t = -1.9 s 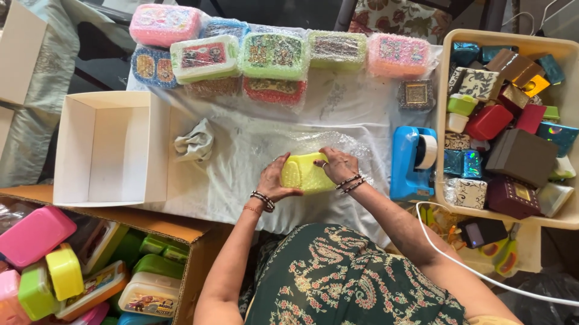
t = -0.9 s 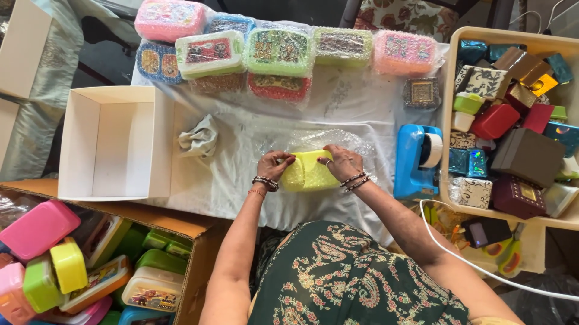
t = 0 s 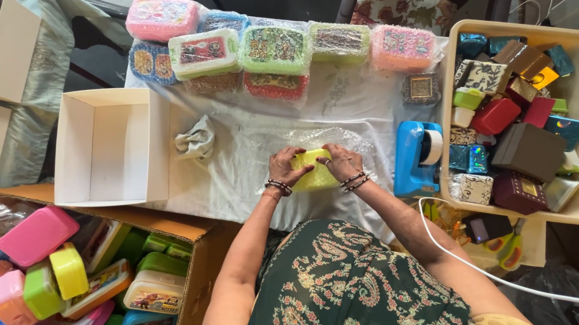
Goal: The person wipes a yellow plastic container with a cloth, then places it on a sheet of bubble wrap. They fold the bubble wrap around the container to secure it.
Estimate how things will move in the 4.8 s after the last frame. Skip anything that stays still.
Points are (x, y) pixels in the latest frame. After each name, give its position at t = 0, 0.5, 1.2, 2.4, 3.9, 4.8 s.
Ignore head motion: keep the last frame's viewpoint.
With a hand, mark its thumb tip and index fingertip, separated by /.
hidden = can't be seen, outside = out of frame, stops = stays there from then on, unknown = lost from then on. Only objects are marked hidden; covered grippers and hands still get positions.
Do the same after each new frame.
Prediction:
clear bubble wrap sheet: (315, 153) (318, 153) (315, 153) (314, 154) (318, 167) (313, 166)
left hand: (312, 169)/(304, 152) (304, 177)/(301, 152) (298, 163)/(296, 146) (308, 163)/(300, 148) (315, 192)/(313, 154) (314, 184)/(313, 178)
right hand: (317, 159)/(325, 147) (317, 160)/(325, 148) (317, 160)/(325, 148) (317, 136)/(316, 122) (325, 187)/(324, 156) (327, 184)/(321, 176)

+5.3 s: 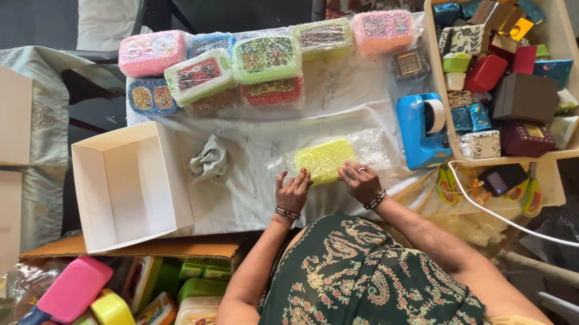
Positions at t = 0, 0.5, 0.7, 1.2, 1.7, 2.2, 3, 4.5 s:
left hand: (311, 179)/(308, 173) (322, 183)/(318, 156) (321, 181)/(318, 162) (319, 176)/(319, 169) (318, 175)/(319, 169) (320, 177)/(320, 160) (325, 179)/(327, 157) (325, 178)/(326, 158)
right hand: (342, 174)/(340, 170) (344, 175)/(342, 170) (343, 174)/(341, 168) (334, 179)/(333, 156) (327, 181)/(324, 156) (331, 176)/(329, 169) (342, 172)/(343, 150) (373, 171)/(372, 161)

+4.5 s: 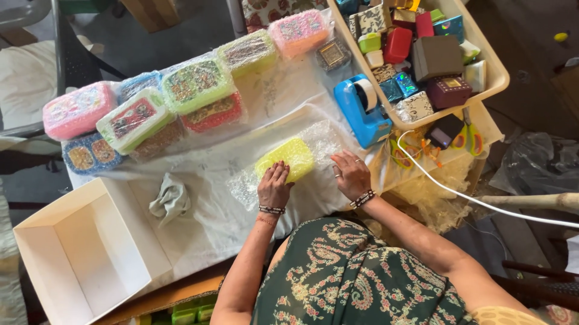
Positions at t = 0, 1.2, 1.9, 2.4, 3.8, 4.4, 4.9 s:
piece of clear tape: hidden hidden (388, 134) (388, 145) (298, 173) hidden hidden
left hand: (293, 184)/(288, 165) (294, 183)/(288, 166) (293, 183)/(287, 165) (294, 184)/(289, 167) (293, 184)/(289, 163) (293, 183)/(288, 165) (279, 215)/(275, 194)
right hand: (335, 165)/(331, 156) (378, 116)/(385, 118) (391, 133)/(392, 139) (384, 151)/(386, 151) (299, 171)/(307, 168) (309, 171)/(307, 162) (304, 186)/(290, 161)

